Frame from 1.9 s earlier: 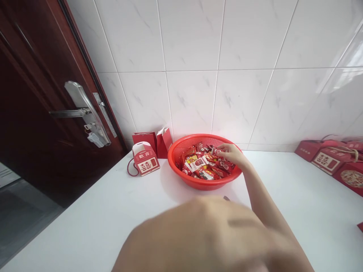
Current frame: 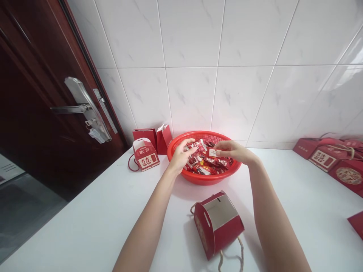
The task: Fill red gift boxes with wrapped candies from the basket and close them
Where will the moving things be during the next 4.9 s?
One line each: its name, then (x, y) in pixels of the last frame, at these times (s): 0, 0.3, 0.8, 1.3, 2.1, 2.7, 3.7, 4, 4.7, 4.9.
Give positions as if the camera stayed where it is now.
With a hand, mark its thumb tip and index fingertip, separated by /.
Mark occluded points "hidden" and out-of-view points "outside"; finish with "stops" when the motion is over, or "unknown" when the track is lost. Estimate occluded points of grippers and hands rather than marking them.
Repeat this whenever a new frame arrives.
large red candy packet with pale ends: (195, 146) (193, 145) (192, 142) (192, 142) (187, 145) (187, 145) (211, 167) (208, 173) (208, 168) (205, 165)
red candy with beige rectangular label: (214, 153) (209, 157) (197, 149) (198, 149) hidden hidden hidden (210, 201) (215, 195) (218, 197)
red candy with flower-shaped label: hidden hidden hidden (211, 154) (197, 145) (198, 146) (222, 183) (227, 191) hidden hidden
left hand: (200, 148)/(195, 141) (199, 146)/(199, 146) (199, 147)/(195, 144) (197, 148)/(191, 134) (195, 147)/(192, 138) (197, 148)/(193, 138) (220, 188)/(226, 162) (215, 194)/(222, 167) (220, 187)/(222, 161) (216, 183)/(217, 157)
right hand: (213, 154)/(214, 155) (209, 157)/(208, 156) (212, 157)/(215, 155) (212, 158)/(212, 153) (208, 146)/(207, 149) (215, 147)/(213, 147) (227, 191)/(237, 186) (230, 201)/(230, 199) (218, 191)/(228, 189) (227, 193)/(229, 198)

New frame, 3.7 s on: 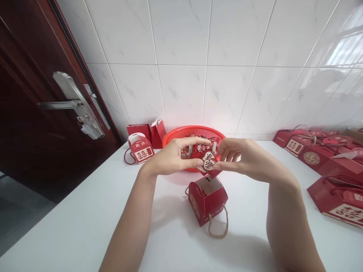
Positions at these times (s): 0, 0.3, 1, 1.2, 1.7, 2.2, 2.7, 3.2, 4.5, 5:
large red candy packet with pale ends: (200, 150) (198, 155) (197, 150) (196, 148) (194, 149) (199, 153) (214, 172) (211, 181) (210, 163) (210, 163)
red candy with beige rectangular label: hidden (200, 174) (203, 168) (205, 170) (212, 189) hidden hidden hidden hidden hidden
left hand: (207, 164)/(212, 146) (203, 169)/(209, 150) (207, 163)/(209, 145) (203, 160)/(205, 142) (200, 155)/(203, 143) (200, 160)/(207, 145) (205, 176)/(207, 172) (200, 186)/(202, 186) (206, 171)/(194, 176) (206, 171)/(193, 178)
right hand: (212, 166)/(220, 163) (214, 173)/(214, 172) (206, 167)/(213, 165) (213, 168)/(214, 170) (212, 173)/(206, 176) (206, 163)/(212, 164) (214, 171)/(216, 171) (214, 178)/(214, 181) (213, 162)/(213, 157) (212, 161)/(213, 158)

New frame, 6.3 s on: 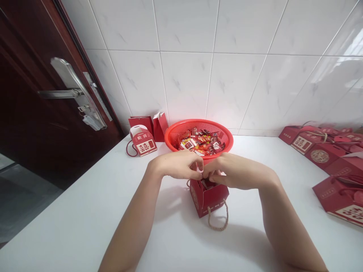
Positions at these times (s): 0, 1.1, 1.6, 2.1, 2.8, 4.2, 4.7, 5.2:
red gift box with tan rope handles: (209, 196) (209, 194) (206, 196) (206, 196) (206, 198) (206, 204) stops
left hand: (199, 178)/(200, 176) (208, 180)/(203, 179) (200, 178)/(199, 176) (203, 185)/(203, 181) (201, 189)/(205, 191) (205, 199)/(207, 195) (206, 200)/(211, 193) (204, 201)/(210, 194)
right hand: (217, 176)/(212, 188) (224, 177)/(221, 170) (220, 192)/(212, 193) (219, 189)/(209, 192) (211, 197)/(209, 195) (212, 205)/(209, 197) (213, 204)/(211, 207) (212, 204)/(211, 208)

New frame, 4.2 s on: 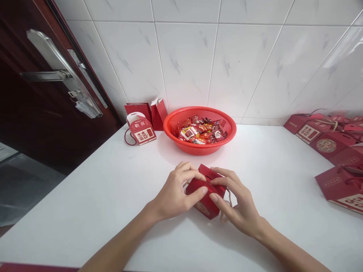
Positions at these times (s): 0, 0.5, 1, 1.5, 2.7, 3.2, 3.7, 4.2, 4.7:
left hand: (205, 188)/(207, 184) (206, 188)/(212, 182) (205, 190)/(211, 183) (205, 188)/(210, 182) (205, 188)/(209, 183) (203, 190)/(207, 186) (198, 180)/(201, 174) (192, 173)/(194, 169) (192, 171)/(191, 177)
right hand: (213, 193)/(210, 186) (214, 192)/(212, 195) (213, 193)/(211, 196) (214, 194)/(212, 196) (214, 193)/(213, 196) (213, 193)/(212, 195) (214, 192)/(213, 187) (216, 191)/(219, 194) (216, 191)/(218, 193)

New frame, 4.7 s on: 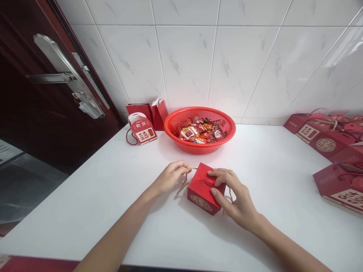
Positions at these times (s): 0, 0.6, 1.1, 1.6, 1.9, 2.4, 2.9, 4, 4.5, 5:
red gift box with tan rope handles: (206, 190) (206, 189) (207, 189) (206, 188) (205, 188) (205, 192) (215, 187) (316, 179) (314, 172) (316, 172)
left hand: (191, 169)/(190, 175) (175, 158)/(166, 172) (203, 180)/(204, 180) (202, 180)/(205, 182) (202, 180)/(205, 177) (196, 176)/(208, 164) (198, 184)/(208, 169) (202, 187)/(211, 190) (156, 145)/(160, 142) (131, 129)/(132, 129)
right hand: (214, 188)/(216, 190) (215, 189)/(216, 191) (221, 180)/(218, 172) (223, 189)/(227, 195) (246, 175)/(243, 179) (192, 176)/(204, 178) (219, 155)/(225, 159) (324, 176)/(330, 181) (295, 179)/(298, 184) (235, 167)/(236, 175)

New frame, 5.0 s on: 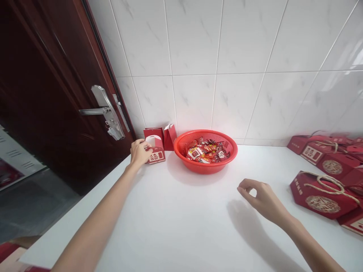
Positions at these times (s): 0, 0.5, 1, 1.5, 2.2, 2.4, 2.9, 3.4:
red gift box with red cord handle: (155, 150) (198, 190) (229, 206) (221, 207) (216, 217) (218, 219) (223, 223) (226, 219)
left hand: (148, 149)/(149, 150) (171, 183)/(174, 191) (202, 207)/(211, 212) (202, 193)/(210, 190) (205, 190)/(197, 205) (206, 187)/(200, 205) (208, 194)/(209, 205) (207, 200)/(211, 193)
right hand: (239, 186)/(241, 195) (229, 187)/(227, 175) (228, 194)/(231, 177) (229, 204)/(226, 181) (224, 213)/(221, 185) (225, 211)/(222, 185) (224, 209)/(224, 184) (231, 203)/(228, 181)

